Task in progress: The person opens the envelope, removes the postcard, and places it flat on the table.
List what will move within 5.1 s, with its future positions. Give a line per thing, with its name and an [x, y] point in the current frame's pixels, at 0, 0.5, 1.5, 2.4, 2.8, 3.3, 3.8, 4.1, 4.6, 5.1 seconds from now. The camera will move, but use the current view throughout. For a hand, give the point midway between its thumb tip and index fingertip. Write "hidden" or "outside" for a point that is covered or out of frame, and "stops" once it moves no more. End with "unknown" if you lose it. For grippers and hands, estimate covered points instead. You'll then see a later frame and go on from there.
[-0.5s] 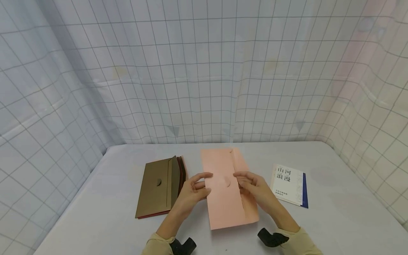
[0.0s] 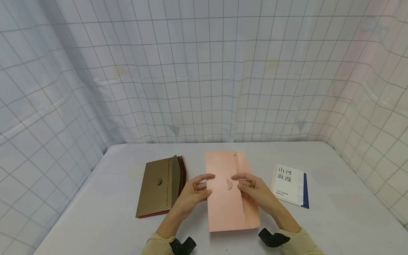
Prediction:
pink envelope: [231, 190] [231, 192] [231, 192] [227, 190] [226, 190] [225, 189] [224, 188] [223, 187] stops
left hand: [207, 183] [208, 184] [207, 185] [204, 183] [203, 183] [203, 182] [201, 181] [200, 180] stops
right hand: [227, 181] [228, 184] [228, 184] [231, 181] [232, 181] [232, 183] [233, 181] [234, 180] stops

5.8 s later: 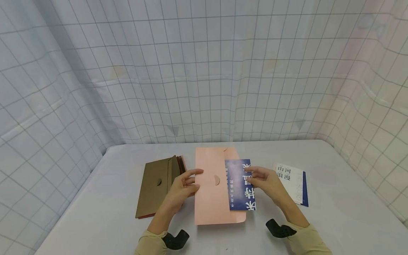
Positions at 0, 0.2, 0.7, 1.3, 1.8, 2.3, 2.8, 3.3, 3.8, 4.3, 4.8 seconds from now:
pink envelope: [219, 185] [218, 185] [216, 185] [214, 184] [210, 181] [204, 179] [198, 177] [192, 175] [176, 172] [166, 172] [157, 176]
blue postcard with white characters: [240, 185] [240, 183] [241, 183] [243, 180] [245, 178] [248, 177] [258, 172] [272, 168] [280, 169] [287, 169] [290, 171]
left hand: [195, 178] [195, 178] [193, 177] [190, 176] [186, 173] [180, 171] [174, 170] [168, 167] [151, 165] [141, 167] [131, 172]
right hand: [240, 175] [241, 174] [243, 173] [246, 170] [249, 169] [252, 168] [262, 164] [276, 161] [284, 161] [290, 162] [294, 164]

